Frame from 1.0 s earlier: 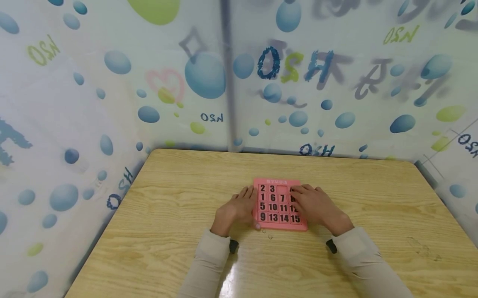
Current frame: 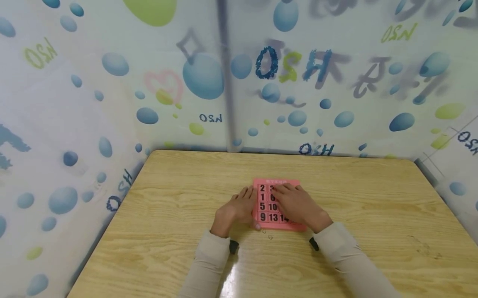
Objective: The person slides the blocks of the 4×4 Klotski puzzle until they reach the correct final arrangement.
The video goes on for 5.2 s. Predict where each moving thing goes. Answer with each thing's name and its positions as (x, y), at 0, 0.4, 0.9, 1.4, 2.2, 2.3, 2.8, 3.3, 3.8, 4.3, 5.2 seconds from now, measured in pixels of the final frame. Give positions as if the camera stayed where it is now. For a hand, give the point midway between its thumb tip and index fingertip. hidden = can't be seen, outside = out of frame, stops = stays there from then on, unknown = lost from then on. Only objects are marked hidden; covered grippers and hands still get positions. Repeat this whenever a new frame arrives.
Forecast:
pink number 3 tile: (272, 189) (275, 189) (279, 189) (281, 189) hidden hidden hidden hidden (282, 189) stops
pink number 2 tile: (262, 188) (262, 188) (262, 188) (262, 188) (262, 188) (263, 188) (267, 189) (272, 189) stops
right hand: (269, 197) (272, 197) (275, 197) (278, 197) (259, 197) (259, 197) (263, 197) (268, 197) (261, 204) (258, 203) (258, 198)

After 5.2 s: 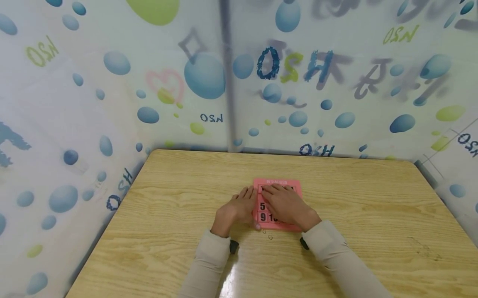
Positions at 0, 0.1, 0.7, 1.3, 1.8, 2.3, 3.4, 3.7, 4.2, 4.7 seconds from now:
right hand: (258, 198) (258, 198) (260, 209) (261, 215) (261, 211) (261, 207) (258, 222) (259, 229) (260, 224) (262, 221)

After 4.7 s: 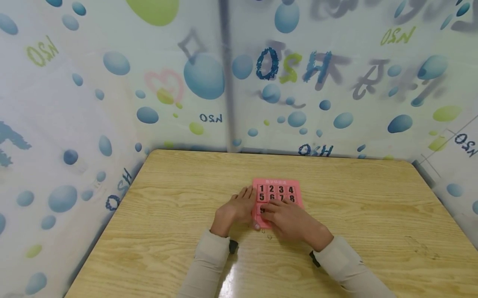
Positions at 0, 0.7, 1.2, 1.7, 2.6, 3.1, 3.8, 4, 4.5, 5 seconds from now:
pink number 13 tile: hidden hidden (272, 218) (271, 218) (264, 217) stops
right hand: (261, 220) (260, 216) (268, 223) (270, 225) (262, 226) (264, 224) (283, 224) (282, 225) (278, 225) (274, 226)

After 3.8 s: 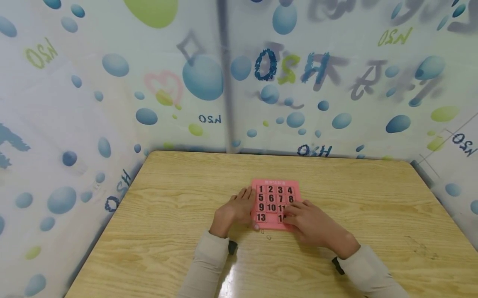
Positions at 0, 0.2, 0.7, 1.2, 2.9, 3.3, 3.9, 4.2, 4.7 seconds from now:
pink number 14 tile: (283, 219) (283, 219) (279, 219) (275, 218) stops

